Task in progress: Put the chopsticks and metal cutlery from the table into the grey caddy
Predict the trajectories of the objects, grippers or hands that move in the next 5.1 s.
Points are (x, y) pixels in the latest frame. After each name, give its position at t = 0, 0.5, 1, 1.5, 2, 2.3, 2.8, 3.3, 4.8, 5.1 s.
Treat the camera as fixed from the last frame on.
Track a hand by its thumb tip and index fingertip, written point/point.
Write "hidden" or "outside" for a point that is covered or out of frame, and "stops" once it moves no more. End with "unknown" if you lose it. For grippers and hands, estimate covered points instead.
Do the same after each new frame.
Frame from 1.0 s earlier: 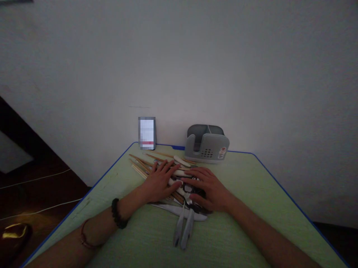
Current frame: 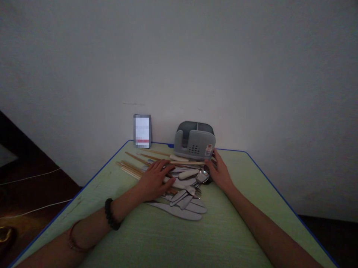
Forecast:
left hand: (174, 179)/(176, 167) (175, 179)/(176, 166) (174, 174)/(175, 160) (166, 167)/(164, 157) (164, 168)/(163, 165) (163, 166)/(163, 165) (162, 165)/(162, 166) (163, 167)/(161, 167) (169, 165)/(168, 165) (167, 162)/(166, 162)
right hand: (207, 160)/(212, 145) (205, 161)/(210, 145) (202, 163)/(203, 149) (192, 175)/(191, 161) (194, 169)/(196, 169) (197, 167)/(198, 169) (202, 168)/(198, 166) (200, 167)/(198, 165) (196, 167)/(192, 163) (196, 166)/(195, 166)

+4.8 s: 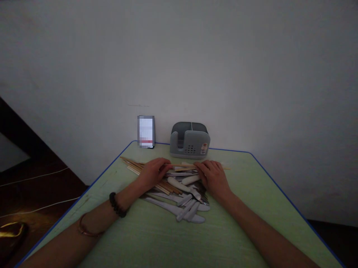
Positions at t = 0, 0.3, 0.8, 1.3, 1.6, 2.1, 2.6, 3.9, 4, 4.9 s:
pale wooden chopstick: (197, 167) (198, 169) (205, 170) (220, 127) (223, 133) (213, 129) (225, 114) (210, 124) (206, 121) (211, 122)
left hand: (171, 165)/(170, 166) (169, 162)/(168, 162) (173, 168)/(168, 170) (174, 123)/(173, 127) (185, 127)/(177, 135) (182, 128)/(181, 134) (192, 140)/(190, 151) (179, 140)/(182, 133) stops
right hand: (198, 167)/(194, 164) (197, 167)/(197, 167) (194, 170)/(191, 167) (200, 125)/(197, 128) (200, 132)/(198, 136) (207, 128)/(206, 130) (228, 106)/(227, 112) (210, 122)/(208, 122) (206, 125)/(205, 120) (208, 129)/(208, 124)

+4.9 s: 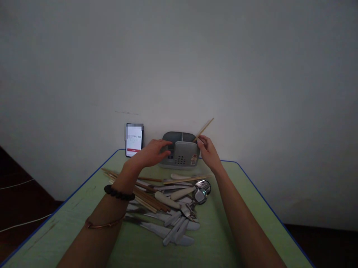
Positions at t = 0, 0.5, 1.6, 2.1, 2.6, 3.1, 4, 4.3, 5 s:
brown chopstick with patterned end: hidden hidden hidden hidden hidden hidden (157, 177) (150, 175) (176, 174)
pile of chopsticks and metal cutlery: (164, 203) (164, 203) (158, 207) (157, 206) (158, 207) (162, 208) (165, 207) stops
left hand: (170, 152)/(172, 143) (163, 145)/(171, 142) (135, 193)/(142, 181) (140, 191)/(141, 183) (142, 190)/(142, 184) (145, 191)/(148, 186) (153, 181)/(154, 181) (148, 181)/(150, 179) (160, 180)/(158, 183)
right hand: (198, 141)/(198, 135) (197, 145)/(192, 151) (171, 197)/(167, 180) (169, 191)/(168, 181) (167, 188)/(170, 182) (166, 191)/(168, 181) (175, 181)/(176, 182) (180, 171)/(178, 172) (189, 175)/(188, 179)

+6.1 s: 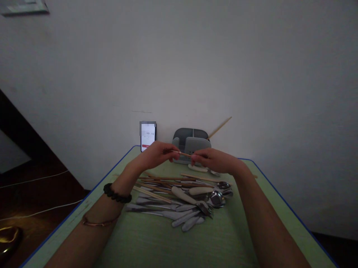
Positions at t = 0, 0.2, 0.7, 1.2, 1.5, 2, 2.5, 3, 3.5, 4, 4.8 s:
brown chopstick with patterned end: (215, 162) (214, 162) (215, 157) (219, 153) (226, 140) (248, 117) (209, 122) (220, 132) stops
pile of chopsticks and metal cutlery: (178, 198) (178, 198) (178, 198) (178, 198) (178, 198) (178, 198) (178, 198) (178, 198) (178, 198) (178, 198) (184, 205)
left hand: (179, 154)/(180, 156) (178, 152)/(180, 151) (181, 156)/(180, 158) (184, 154)/(180, 159) (183, 149)/(180, 154) (180, 152)/(180, 136) (178, 155)/(179, 136) (178, 157)/(179, 137) (166, 182)/(169, 171) (165, 183)/(168, 180) (178, 201)/(183, 178)
right hand: (191, 157)/(193, 167) (191, 156)/(187, 161) (187, 156)/(193, 163) (184, 154)/(186, 156) (209, 132)/(205, 133) (263, 109)/(258, 103) (210, 132)/(211, 126) (207, 140)/(202, 137) (192, 165)/(190, 163) (188, 198)/(179, 177) (194, 206)/(192, 179)

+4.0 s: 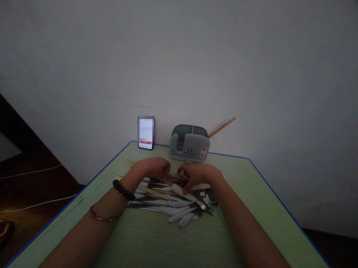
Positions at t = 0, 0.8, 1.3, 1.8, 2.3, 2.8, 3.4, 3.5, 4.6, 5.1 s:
plain brown wooden chopstick: hidden (168, 170) (164, 169) (164, 169) (163, 170) (162, 170) (162, 170) (172, 199) (170, 214) (159, 190)
pile of chopsticks and metal cutlery: (177, 195) (181, 201) (180, 195) stops
left hand: (162, 179)/(165, 177) (175, 197)/(180, 175) (171, 190)/(172, 175) (171, 190)/(174, 177) (171, 190)/(174, 177) (171, 191)/(175, 180) (170, 190)/(174, 180) (169, 189)/(174, 180) (180, 214)/(188, 208) (174, 188)/(174, 187)
right hand: (185, 194)/(177, 174) (191, 202)/(190, 175) (193, 190)/(189, 179) (195, 186)/(193, 180) (195, 184)/(192, 176) (194, 183)/(194, 181) (195, 182)/(196, 180) (195, 181)/(196, 180) (201, 175)/(199, 172) (192, 184)/(190, 179)

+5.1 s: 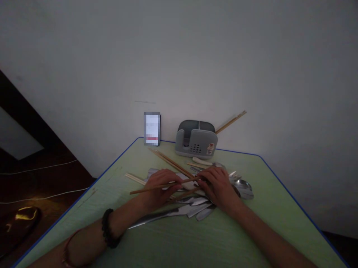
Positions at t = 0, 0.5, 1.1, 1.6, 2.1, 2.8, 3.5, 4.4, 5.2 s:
plain brown wooden chopstick: (166, 185) (169, 173) (175, 167) (190, 177) (213, 171) (265, 109) (228, 127) (227, 130) (227, 130)
left hand: (181, 184)/(180, 184) (166, 174)/(170, 172) (158, 165)/(161, 166) (170, 177)/(164, 189) (174, 177)/(172, 185) (177, 180)/(179, 167) (177, 181)/(180, 169) (175, 179)/(182, 174) (181, 198)/(186, 183)
right hand: (199, 181)/(197, 175) (204, 179)/(196, 171) (210, 178)/(198, 169) (203, 179)/(198, 173) (210, 174)/(203, 168) (248, 111)/(244, 113) (227, 132)/(219, 134) (213, 145)/(211, 148) (200, 197)/(197, 179)

